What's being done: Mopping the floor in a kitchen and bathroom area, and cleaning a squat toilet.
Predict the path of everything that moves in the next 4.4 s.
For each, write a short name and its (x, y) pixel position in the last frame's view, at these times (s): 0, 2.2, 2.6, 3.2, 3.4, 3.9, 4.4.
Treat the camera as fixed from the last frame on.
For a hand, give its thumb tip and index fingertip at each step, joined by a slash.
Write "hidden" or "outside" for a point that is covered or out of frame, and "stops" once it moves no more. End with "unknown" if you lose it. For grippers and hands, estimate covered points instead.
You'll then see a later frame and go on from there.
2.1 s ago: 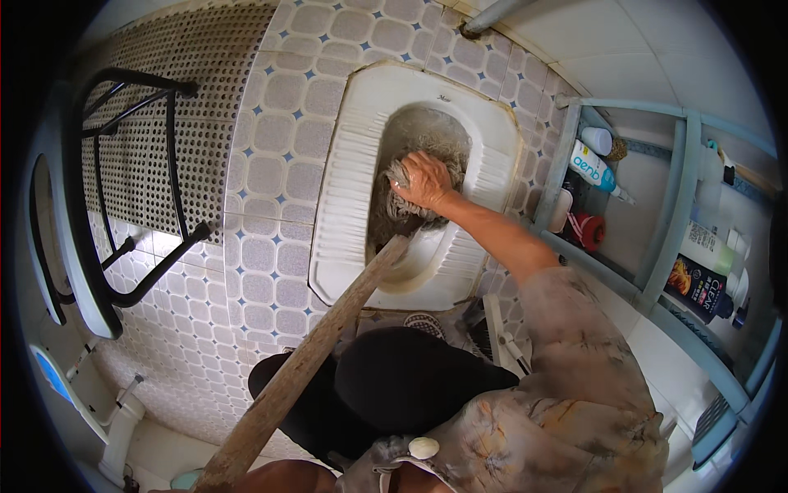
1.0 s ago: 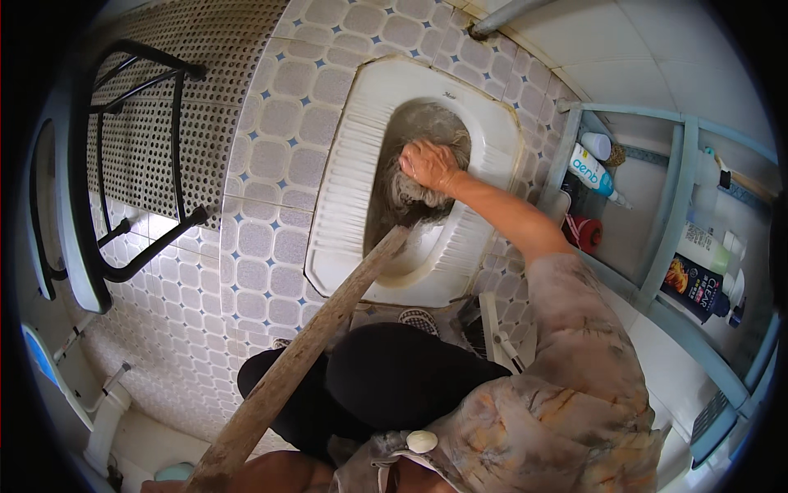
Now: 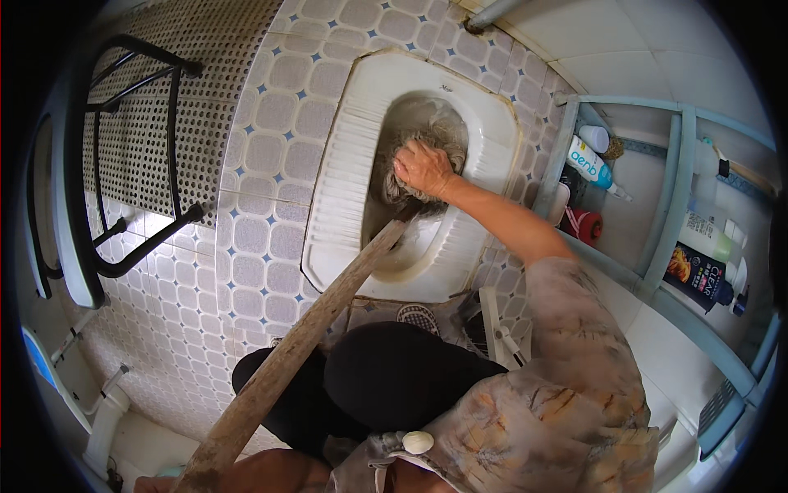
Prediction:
wooden-handled string mop: (340, 293) (308, 244) (326, 279) (334, 304) (352, 281) (339, 285) (369, 264)
right hand: (398, 164)/(402, 161) (467, 153)/(478, 143) (439, 153)/(448, 144) (418, 173)/(428, 171) (425, 150)/(434, 158) (407, 144)/(408, 143) (464, 107)/(464, 107)

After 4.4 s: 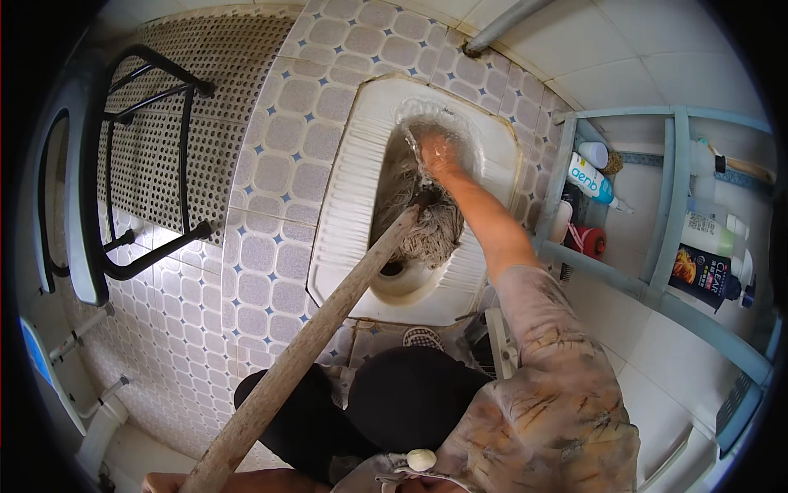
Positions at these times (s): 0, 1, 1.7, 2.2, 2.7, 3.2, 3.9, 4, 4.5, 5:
wooden-handled string mop: (346, 293) (246, 296) hidden hidden outside outside (249, 485) (278, 459) (330, 429) (333, 443)
right hand: (431, 140)/(431, 141) (364, 179)/(371, 167) (298, 347)/(277, 364) unknown

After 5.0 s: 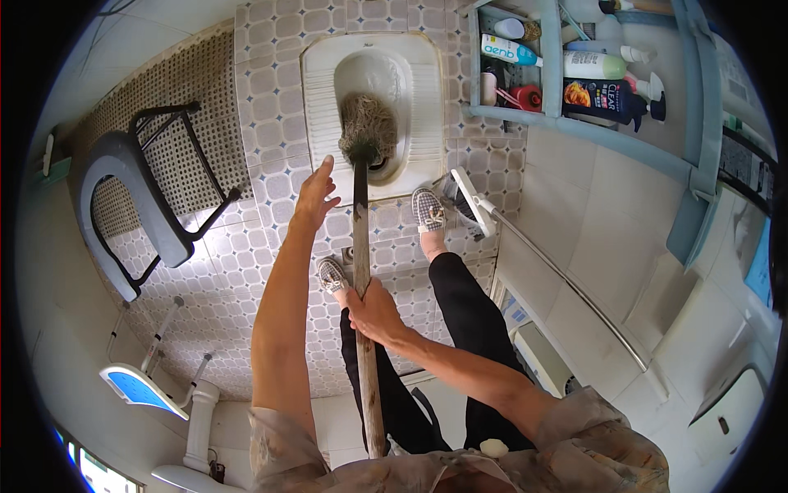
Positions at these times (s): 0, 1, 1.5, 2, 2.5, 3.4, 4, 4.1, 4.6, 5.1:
wooden-handled string mop: (362, 265) (384, 225) (388, 207) (394, 177) (390, 186) (408, 241) (442, 226) (453, 228) (424, 238) (463, 226)
left hand: (330, 159)/(325, 169) (358, 155)/(381, 138) (363, 108)/(387, 103) (374, 90)/(388, 93) (371, 99)/(391, 96) (373, 169)/(405, 159) (404, 151)/(428, 146) (403, 148)/(438, 140) (371, 168)/(414, 153) (436, 143)/(459, 149)
right hand: (347, 289)/(360, 294) (435, 134)/(396, 147) (406, 79)/(390, 87) (382, 82)/(395, 73) (398, 80)/(405, 80) (397, 90)/(392, 91) (409, 76)/(405, 70) (453, 62)/(429, 64) (419, 57)/(409, 73) (392, 110)/(390, 90)

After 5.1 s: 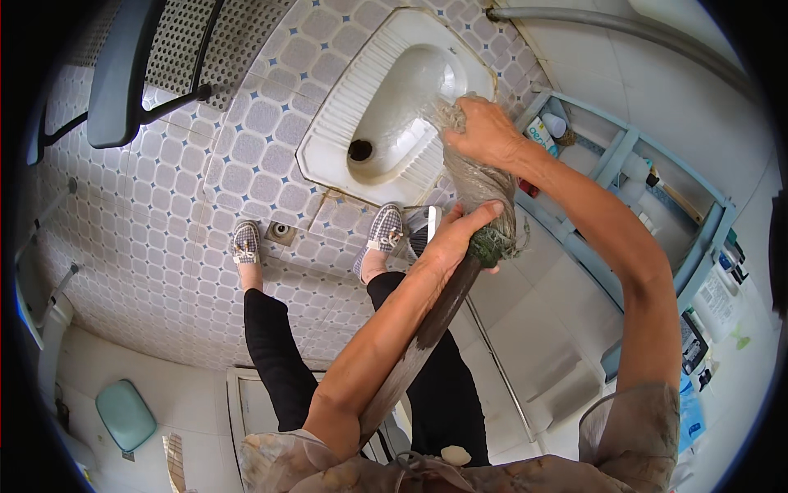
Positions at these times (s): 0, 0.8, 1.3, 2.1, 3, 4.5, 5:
wooden-handled string mop: (458, 281) (478, 308) (453, 309) (455, 289) (410, 275) (410, 352) (394, 358)
left hand: (495, 201)/(492, 211) (500, 220)/(530, 238) (471, 234)/(493, 239) (501, 231)/(485, 227) (434, 203)/(441, 216) (476, 235)/(482, 246) (483, 237)/(472, 236)
right hand: (453, 132)/(459, 111) (535, 136)/(486, 113) (513, 129)/(490, 116) (440, 155)/(459, 138) (416, 139)/(428, 129) unknown

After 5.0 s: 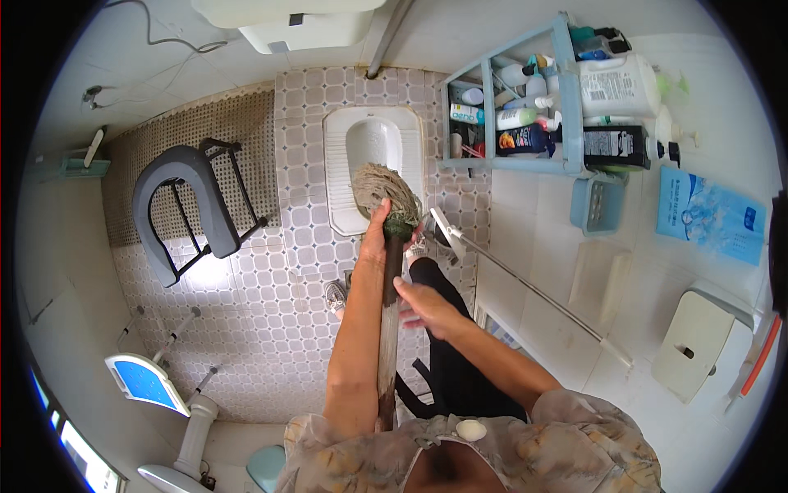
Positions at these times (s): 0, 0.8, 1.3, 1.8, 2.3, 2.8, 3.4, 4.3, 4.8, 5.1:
wooden-handled string mop: (392, 283) (355, 330) (345, 368) (406, 381) (515, 419) (551, 443) (545, 422) (576, 391) (606, 413) (625, 402)
left hand: (384, 199)/(401, 203) (395, 288)/(369, 254) (454, 392)/(452, 378) (427, 462)/(428, 437) (530, 480)/(520, 480) (519, 457)/(514, 456) (528, 431)/(525, 426) (566, 402)/(562, 398) (605, 416)/(602, 412) (624, 403)/(621, 400)
right hand: (396, 277)/(393, 290) (334, 344)/(320, 348) (384, 356)/(378, 360) (440, 398)/(434, 395) (465, 406)/(468, 404) (441, 459)/(437, 451) (436, 469)/(434, 464) (553, 434)/(555, 430) (585, 435)/(586, 431) (607, 434)/(608, 430)

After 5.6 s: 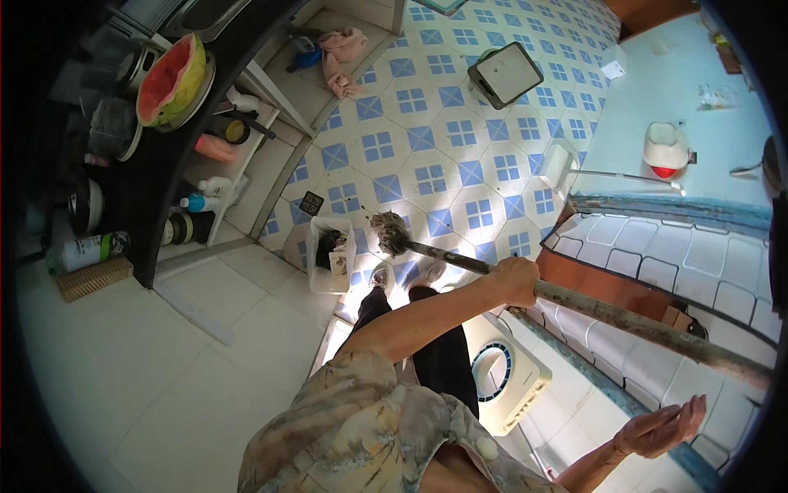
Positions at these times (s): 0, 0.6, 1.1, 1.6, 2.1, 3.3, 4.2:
wooden-handled string mop: (548, 292) (546, 202) (478, 157) (380, 116) (362, 123) (356, 129) (360, 124)
left hand: (526, 295)/(525, 291) (512, 209)/(509, 207) (457, 145)/(455, 144) (338, 106)/(337, 103) (342, 127)/(343, 123) stops
right hand: (680, 408)/(690, 398) (679, 251)/(686, 234) (665, 259)/(669, 238) (513, 217)/(521, 222) (438, 183)/(437, 187) (456, 206)/(458, 204) (446, 193)/(451, 198)

